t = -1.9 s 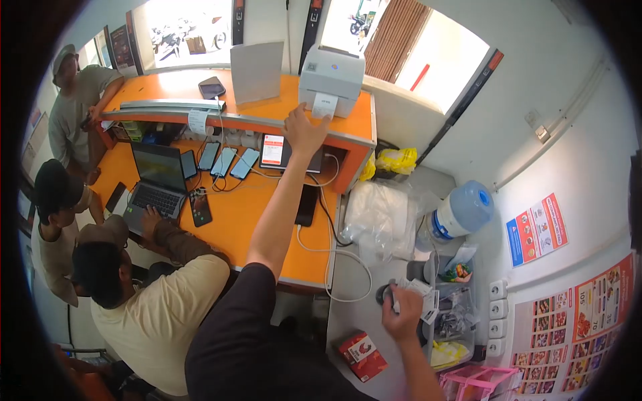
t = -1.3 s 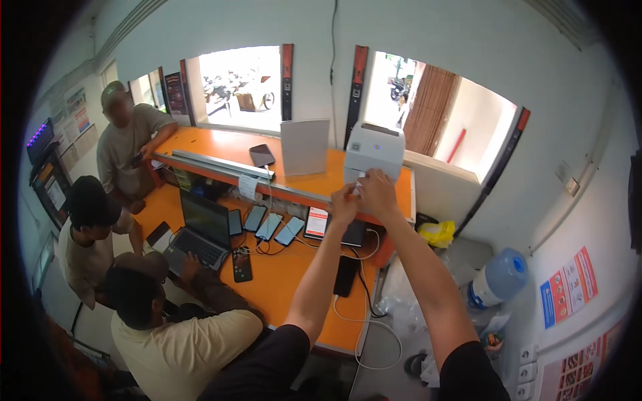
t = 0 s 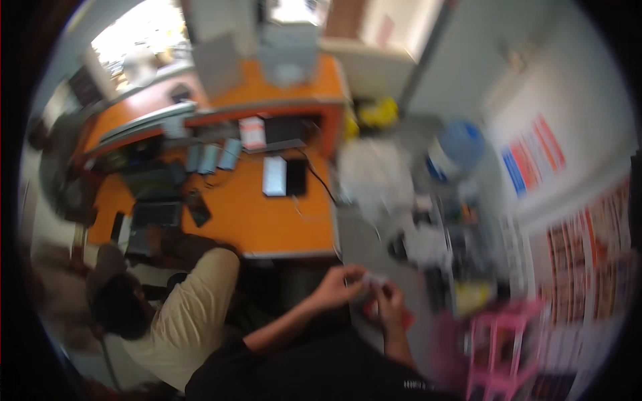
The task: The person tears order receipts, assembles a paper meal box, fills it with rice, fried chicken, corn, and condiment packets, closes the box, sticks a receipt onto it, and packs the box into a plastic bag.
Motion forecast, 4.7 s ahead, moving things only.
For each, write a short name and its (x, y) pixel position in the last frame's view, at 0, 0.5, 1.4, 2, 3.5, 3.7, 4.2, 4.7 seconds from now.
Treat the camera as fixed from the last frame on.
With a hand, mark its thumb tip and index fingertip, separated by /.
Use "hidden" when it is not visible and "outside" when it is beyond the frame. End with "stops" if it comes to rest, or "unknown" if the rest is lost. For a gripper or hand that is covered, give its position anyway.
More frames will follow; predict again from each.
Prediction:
red paper meal box: (387, 313) (398, 318) (396, 316) (399, 315) (398, 315) (405, 315) (399, 317) (399, 317)
small white order label: (374, 281) (409, 335) (385, 330) (383, 329) (387, 327) stops
long printed order receipt: hidden (468, 343) (468, 343) (468, 343) (468, 343) (461, 336) (451, 322) (445, 319)
left hand: (365, 285)/(367, 276) (374, 330)/(394, 320) (379, 330)/(388, 323) (377, 328)/(388, 325) (391, 332)/(393, 322) (403, 329)/(398, 322) (437, 330)/(448, 311) (423, 336)/(432, 322)
right hand: (374, 286)/(374, 285) (413, 338)/(406, 341) (392, 331)/(384, 335) (389, 334)/(384, 335) (472, 342)/(478, 350) (463, 342)/(471, 345) (460, 322)/(465, 314) (461, 312)/(464, 308)

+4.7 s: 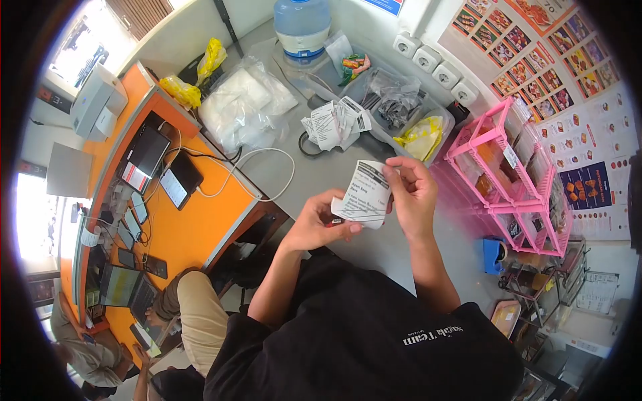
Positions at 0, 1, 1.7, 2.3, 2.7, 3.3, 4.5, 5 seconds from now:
red paper meal box: (338, 219) (338, 219) (338, 219) (338, 219) (338, 219) (338, 219) (386, 209) (391, 216)
small white order label: (359, 227) (359, 227) (359, 227) (359, 227) (359, 227) (359, 227) (388, 226) hidden
long printed order receipt: (365, 194) (361, 179) (345, 153) (331, 123) (329, 125) stops
clear plastic bag: hidden hidden hidden hidden hidden hidden (238, 115) (324, 203)
left hand: (358, 229)/(360, 204) (350, 203)/(340, 198) (328, 158)/(329, 158) (323, 132)/(324, 137) (325, 142)/(317, 142) (277, 139)/(271, 143) (224, 90)/(235, 94) (332, 224)/(309, 226)
right hand: (387, 170)/(389, 163) (372, 157)/(378, 132) (355, 139)/(356, 138) (329, 106)/(334, 101) (333, 112)/(333, 95) (340, 143)/(338, 133) (388, 228)/(400, 197) (324, 216)/(326, 186)

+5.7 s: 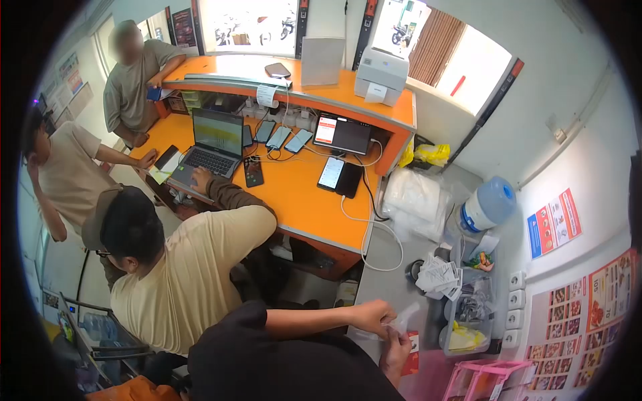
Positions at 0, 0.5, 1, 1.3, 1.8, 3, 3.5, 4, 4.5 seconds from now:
red paper meal box: (408, 354) (408, 354) (408, 354) (408, 354) (408, 354) (408, 354) (429, 339) (372, 313) (389, 324)
clear plastic bag: (398, 326) (389, 303) (387, 315) (394, 314) (388, 305) (370, 306) (372, 314) (373, 313) (389, 321)
left hand: (385, 335)/(377, 322) (377, 268)/(377, 273) (385, 279)/(381, 280) (386, 310)/(396, 281) (366, 293)/(371, 295) (351, 280)/(363, 270) (373, 290)/(370, 284) (379, 288)/(379, 289) (398, 311)/(403, 302)
right hand: (395, 329)/(394, 325) (416, 339)/(415, 331) (414, 327)/(424, 322) (430, 309)/(425, 310) (436, 310)/(433, 308) (384, 334)/(399, 328) (411, 352)/(445, 338) (356, 329)/(383, 315) (368, 338)/(393, 321)

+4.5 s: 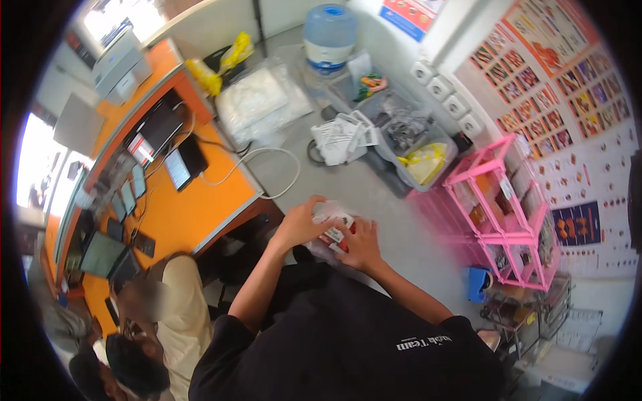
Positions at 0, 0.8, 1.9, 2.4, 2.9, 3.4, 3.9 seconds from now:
red paper meal box: (337, 231) (347, 235) (341, 212) (339, 212) (344, 242) (336, 244) (336, 244)
small white order label: (329, 253) (337, 249) (333, 233) (333, 231) (330, 250) (327, 269) (324, 287)
clear plastic bag: (334, 229) (350, 238) (358, 207) (340, 211) (352, 230) (345, 230) (337, 263)
clear wrapped cutlery packet: hidden hidden (405, 114) (356, 148) hidden hidden hidden
left hand: (327, 218)/(323, 205) (328, 208)/(329, 211) (317, 193)/(326, 184) (319, 206)/(327, 176) (340, 212)/(345, 195) (332, 218)/(319, 208) (286, 213)/(280, 208)
right hand: (339, 255)/(339, 222) (368, 246)/(373, 239) (407, 110)/(405, 106) (375, 175)/(367, 169) (331, 213)/(327, 208) (343, 214)/(338, 207) (379, 259)/(383, 243)

